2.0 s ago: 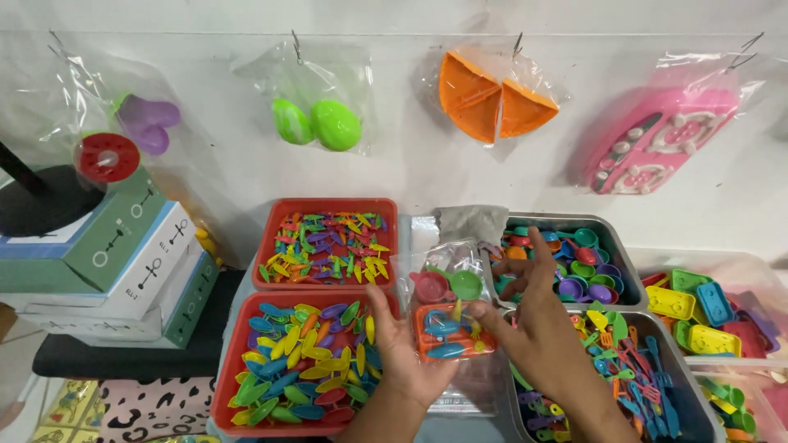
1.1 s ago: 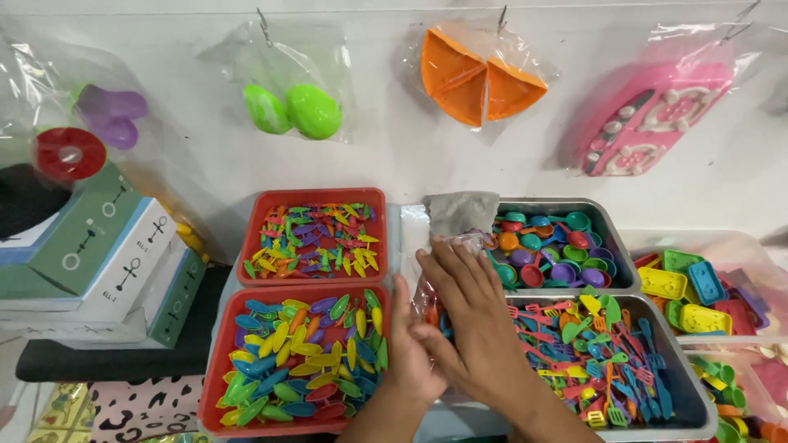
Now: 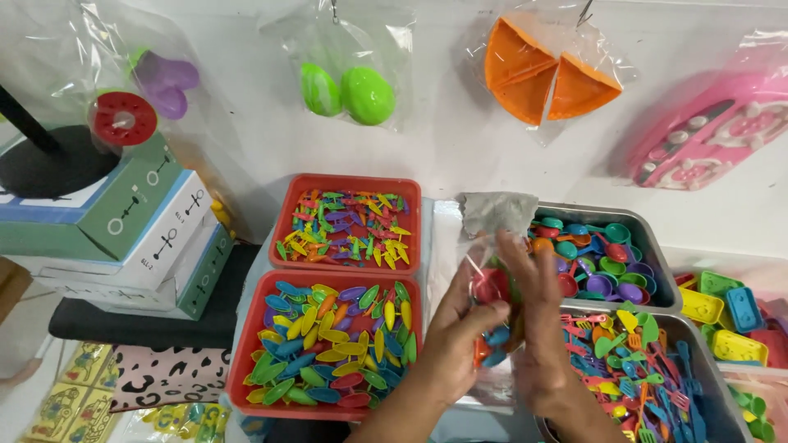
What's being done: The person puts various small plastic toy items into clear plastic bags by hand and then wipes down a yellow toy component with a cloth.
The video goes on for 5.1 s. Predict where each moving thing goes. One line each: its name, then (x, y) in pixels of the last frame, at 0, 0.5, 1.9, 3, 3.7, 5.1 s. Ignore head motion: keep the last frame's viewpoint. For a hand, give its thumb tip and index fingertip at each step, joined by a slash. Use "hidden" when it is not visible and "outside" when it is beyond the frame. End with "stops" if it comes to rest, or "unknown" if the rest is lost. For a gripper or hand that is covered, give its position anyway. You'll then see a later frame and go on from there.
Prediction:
clear plastic bag of toy kitchen items: (490, 303) (479, 292) outside outside outside hidden
left hand: (499, 315)/(489, 242) (456, 297)/(472, 263) outside outside outside unknown
right hand: (553, 354)/(539, 246) (518, 291)/(501, 292) outside outside outside outside/(394, 428)

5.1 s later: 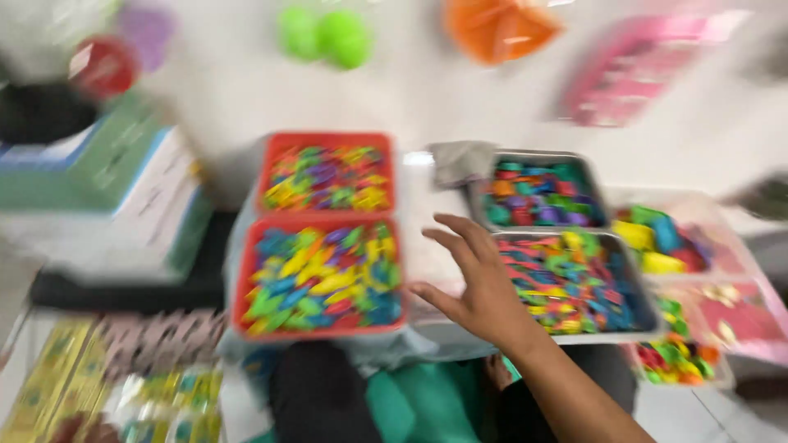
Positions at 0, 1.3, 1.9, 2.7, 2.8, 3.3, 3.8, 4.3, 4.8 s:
yellow toy stove: (633, 235) (587, 219) (595, 208) (581, 136) (580, 136) (635, 134) (662, 141) (663, 135) (670, 135)
grey and purple cloth: (462, 164) (462, 164) (462, 164) (612, 113) (651, 114) (620, 165) (621, 177) (631, 175) (635, 175)
right hand: (412, 291)/(422, 235) (594, 221)/(590, 211) (588, 236)/(580, 216) (590, 150)/(587, 154) (618, 146)/(611, 149) (569, 221)/(571, 184) (574, 229)/(577, 192) (584, 227)/(586, 182) (581, 230)/(588, 176)

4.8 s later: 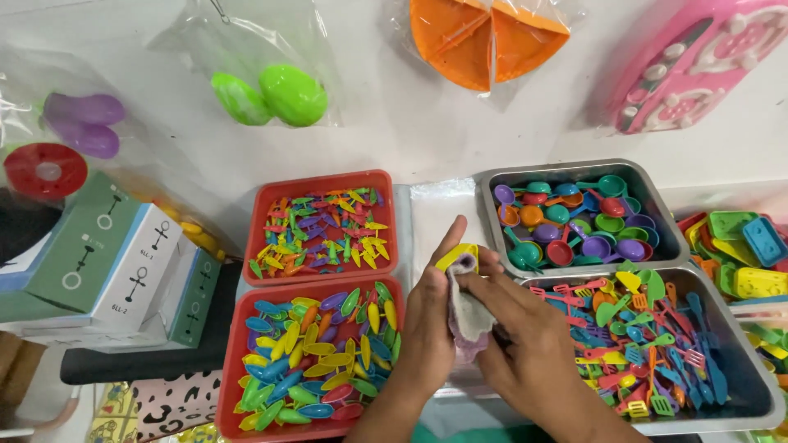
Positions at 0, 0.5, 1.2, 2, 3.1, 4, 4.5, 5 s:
yellow toy stove: (457, 273) (461, 275) (463, 281) (445, 290) (445, 277) (433, 276) (429, 273) (424, 277)
grey and purple cloth: (468, 309) (456, 320) (477, 299) (449, 304) (454, 319) (453, 335) (445, 318) (461, 316)
left hand: (433, 272)/(463, 222) (438, 269)/(472, 231) (453, 274)/(477, 241) (408, 262)/(460, 237) (418, 260)/(463, 232) (401, 265)/(452, 230) (398, 260)/(448, 226) (390, 257)/(444, 221)
right hand: (484, 343)/(464, 277) (483, 334)/(464, 295) (503, 319)/(483, 276) (484, 329)/(460, 290) (462, 352)/(447, 313) (467, 357)/(436, 327) (466, 349)/(441, 302) (483, 344)/(455, 299)

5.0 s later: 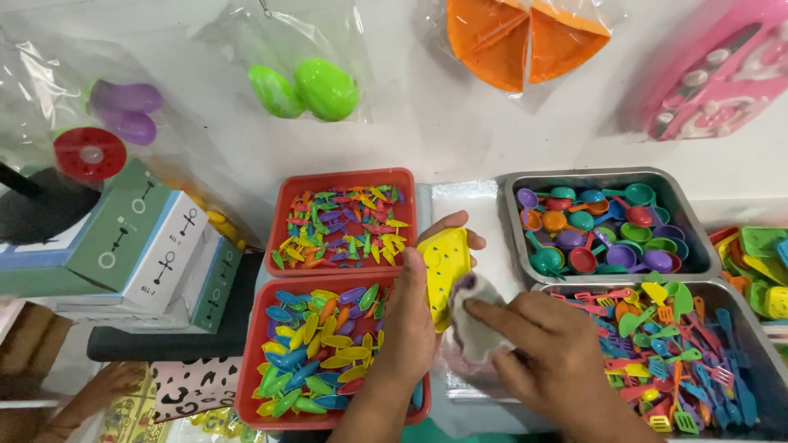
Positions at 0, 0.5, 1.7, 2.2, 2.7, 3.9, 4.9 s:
yellow toy stove: (446, 276) (445, 273) (461, 274) (476, 275) (467, 277) (459, 272) (480, 292)
grey and purple cloth: (474, 316) (459, 340) (475, 308) (476, 317) (468, 328) (470, 316) (543, 287)
left hand: (413, 253)/(468, 219) (397, 263)/(459, 219) (430, 253)/(486, 229) (442, 258)/(498, 233) (435, 255)/(489, 230) (429, 262)/(484, 224) (454, 265)/(489, 225)
right hand: (502, 347)/(475, 299) (484, 369)/(454, 321) (498, 342)/(476, 296) (491, 348)/(472, 305) (491, 360)/(466, 315) (497, 347)/(470, 296) (543, 323)/(531, 272)

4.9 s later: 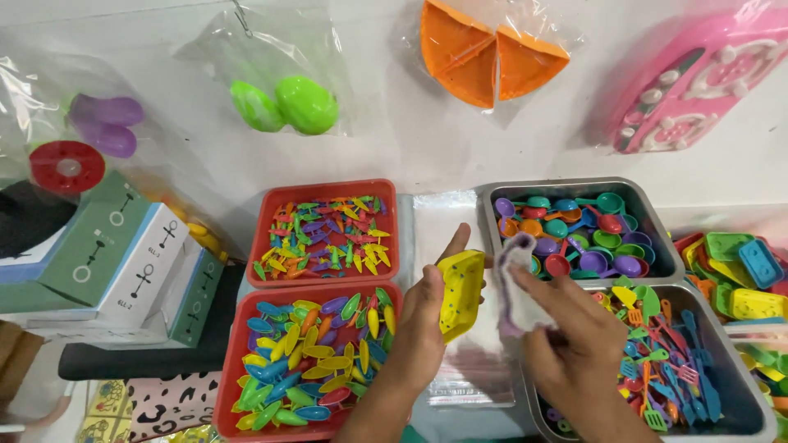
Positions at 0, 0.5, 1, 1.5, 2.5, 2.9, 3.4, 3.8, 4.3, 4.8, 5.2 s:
yellow toy stove: (459, 294) (449, 293) (450, 295) (441, 293) (428, 274) (420, 276) (440, 296) (443, 302) (444, 283) (458, 287) (433, 279)
grey and purple cloth: (520, 288) (480, 302) (479, 298) (477, 321) (443, 340) (459, 321) (468, 305) (477, 297) (465, 312) (480, 329) (465, 337)
left hand: (433, 268)/(467, 229) (432, 272)/(473, 227) (426, 262)/(471, 225) (406, 262)/(458, 224) (385, 259)/(440, 215) (379, 249)/(437, 211) (421, 253)/(468, 237) (430, 258)/(478, 249) (431, 262)/(465, 235) (432, 267)/(474, 231) (420, 262)/(434, 215)
right hand: (520, 324)/(508, 274) (491, 341)/(469, 287) (496, 337)/(469, 277) (489, 350)/(454, 298) (471, 370)/(433, 330) (485, 348)/(451, 306) (496, 321)/(461, 285) (504, 321)/(470, 275) (490, 340)/(465, 311) (474, 333)/(453, 296) (452, 353)/(447, 306)

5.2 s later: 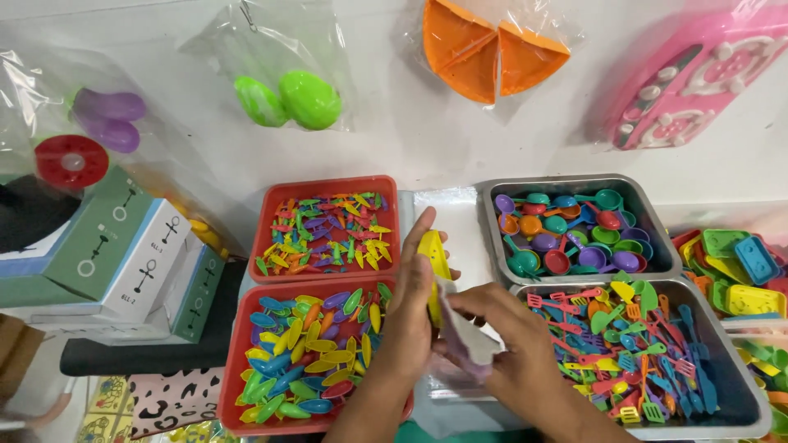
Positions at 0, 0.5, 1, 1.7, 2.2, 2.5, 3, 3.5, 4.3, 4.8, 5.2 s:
yellow toy stove: (435, 277) (443, 281) (446, 261) (443, 263) (448, 261) (450, 279) (440, 267) (413, 268) (429, 268) (401, 266) (382, 264)
grey and purple cloth: (465, 335) (501, 328) (463, 297) (453, 302) (457, 301) (469, 296) (463, 303) (440, 328) (453, 310) (463, 289) (421, 321)
left hand: (422, 260)/(435, 215) (429, 271)/(442, 233) (408, 261)/(456, 218) (397, 271)/(458, 232) (391, 271)/(460, 229) (397, 279)/(464, 230) (399, 266)/(453, 225) (362, 266)/(424, 217) (381, 259)/(444, 219) (420, 279)/(471, 248) (338, 246)/(386, 211)
right hand: (453, 350)/(448, 304) (490, 312)/(475, 289) (445, 338)/(440, 287) (469, 358)/(440, 284) (472, 360)/(441, 279) (483, 347)/(459, 277) (465, 341)/(454, 285) (432, 371)/(427, 325) (443, 348)/(441, 303) (466, 347)/(449, 276) (432, 374)/(406, 320)

